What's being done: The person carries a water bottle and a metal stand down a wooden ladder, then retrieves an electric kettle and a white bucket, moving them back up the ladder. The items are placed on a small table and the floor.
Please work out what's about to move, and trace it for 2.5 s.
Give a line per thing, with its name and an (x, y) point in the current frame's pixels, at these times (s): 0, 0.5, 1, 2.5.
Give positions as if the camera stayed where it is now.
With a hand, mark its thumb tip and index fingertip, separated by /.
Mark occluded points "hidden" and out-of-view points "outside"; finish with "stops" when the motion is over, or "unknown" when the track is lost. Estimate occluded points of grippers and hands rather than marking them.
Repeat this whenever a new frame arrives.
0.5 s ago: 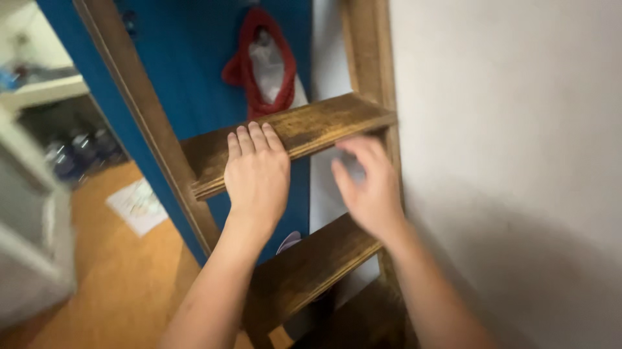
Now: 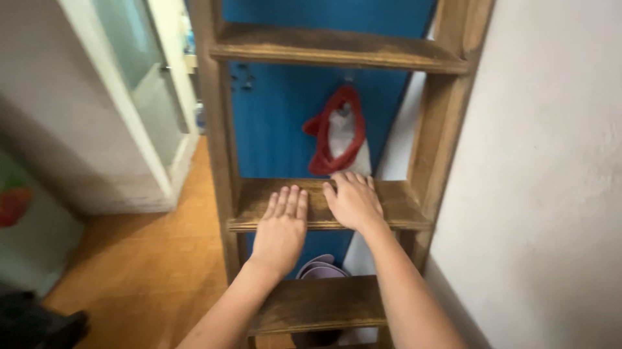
left hand: (293, 225)/(300, 190) (286, 90)/(277, 66) (292, 112)/(262, 97) (322, 234)/(305, 220)
right hand: (326, 186)/(333, 180) (311, 202)/(317, 193) (314, 236)/(321, 224) (337, 85)/(354, 67)

